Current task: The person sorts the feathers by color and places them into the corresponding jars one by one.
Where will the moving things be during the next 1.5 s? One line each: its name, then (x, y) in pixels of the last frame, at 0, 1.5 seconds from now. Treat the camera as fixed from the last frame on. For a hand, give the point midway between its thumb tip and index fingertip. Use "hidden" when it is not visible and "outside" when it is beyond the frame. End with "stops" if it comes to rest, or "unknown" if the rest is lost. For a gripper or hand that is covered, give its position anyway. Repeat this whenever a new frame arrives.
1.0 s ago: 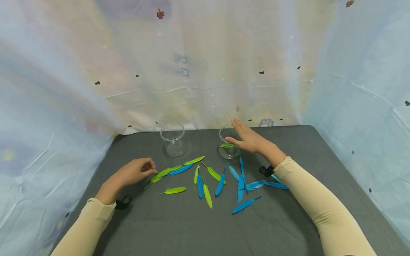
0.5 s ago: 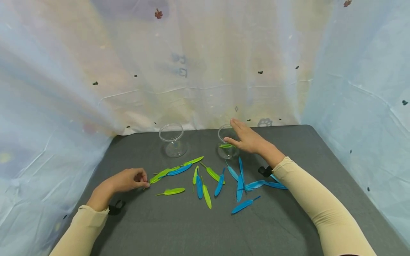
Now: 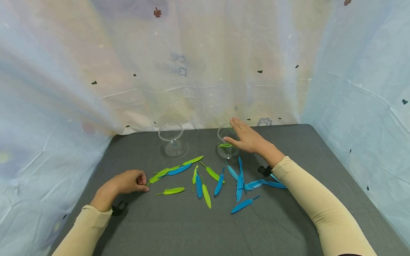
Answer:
green feather: (158, 176) (164, 162)
left hand: (142, 189) (146, 172)

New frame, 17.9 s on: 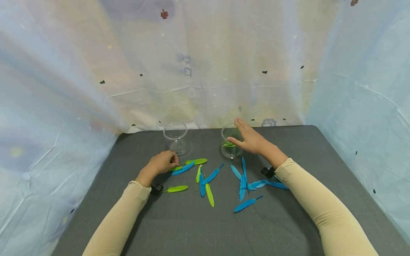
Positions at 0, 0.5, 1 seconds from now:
green feather: (197, 161) (200, 159) (201, 154)
left hand: (175, 166) (178, 162) (181, 151)

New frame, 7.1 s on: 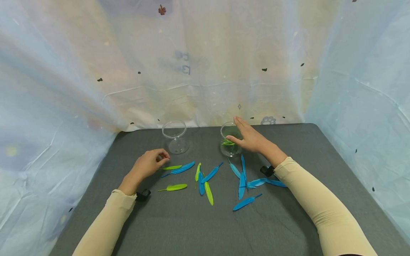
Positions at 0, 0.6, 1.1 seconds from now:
left hand: (166, 161) (156, 171) (156, 172)

